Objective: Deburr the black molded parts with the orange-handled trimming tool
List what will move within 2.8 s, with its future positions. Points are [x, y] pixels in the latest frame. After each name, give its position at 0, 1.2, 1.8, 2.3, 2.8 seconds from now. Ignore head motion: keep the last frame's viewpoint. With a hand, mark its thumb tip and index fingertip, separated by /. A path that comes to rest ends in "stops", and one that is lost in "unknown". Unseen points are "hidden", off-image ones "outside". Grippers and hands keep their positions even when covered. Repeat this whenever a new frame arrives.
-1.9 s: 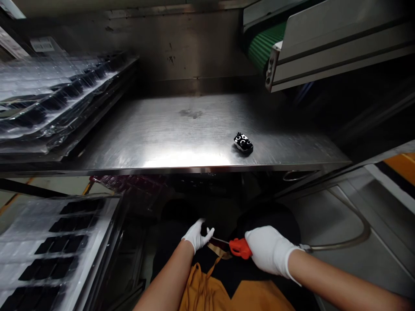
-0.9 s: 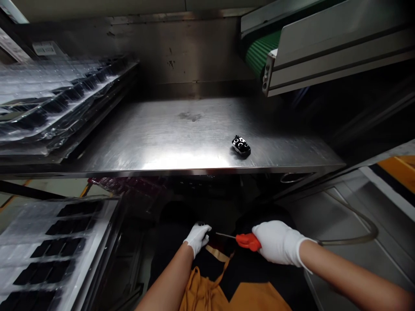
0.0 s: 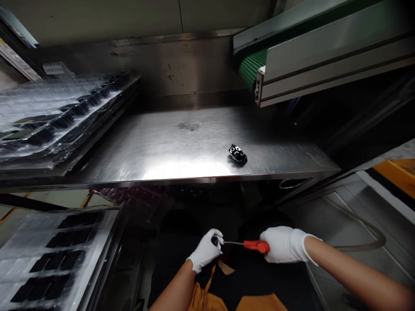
orange-handled tool with metal tip: [257, 246] [280, 270] [289, 285] [284, 288] [275, 282]
black molded part: [215, 240] [200, 238] [208, 251] [209, 255] [204, 255]
left hand: [220, 252]/[221, 238] [208, 246]/[204, 225] [221, 256]/[214, 237] [216, 262]/[218, 243] [200, 264]/[209, 252]
right hand: [272, 258]/[272, 257] [296, 276]/[269, 252] [299, 286]/[271, 256] [303, 289]/[268, 259] [297, 282]/[267, 261]

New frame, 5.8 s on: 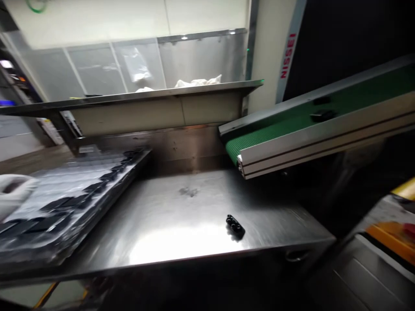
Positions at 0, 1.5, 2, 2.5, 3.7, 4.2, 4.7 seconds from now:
black molded part: [235, 226] outside outside outside outside outside outside

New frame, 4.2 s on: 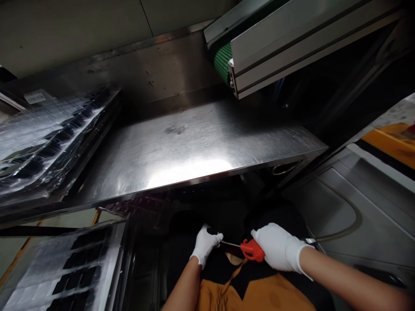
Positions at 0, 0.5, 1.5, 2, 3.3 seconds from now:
orange-handled tool with metal tip: [252, 251] [253, 251] [241, 250] [243, 249] [253, 243]
left hand: [224, 234]/[216, 228] [218, 231]/[214, 227] [209, 224]/[212, 225] [205, 223]/[207, 223] [219, 232]/[215, 228]
right hand: [270, 256]/[260, 245] [270, 254]/[261, 245] [259, 256]/[253, 249] [259, 255]/[252, 246] [269, 248]/[264, 244]

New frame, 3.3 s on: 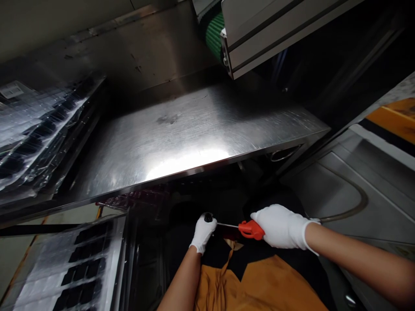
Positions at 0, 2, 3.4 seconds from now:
orange-handled tool with metal tip: [251, 230] [265, 243] [270, 256]
black molded part: [208, 218] [203, 233] [203, 239]
left hand: [218, 221]/[214, 217] [215, 242]/[211, 225] [188, 225]/[206, 224]
right hand: [266, 234]/[261, 231] [283, 241]/[258, 226] [292, 250]/[253, 227]

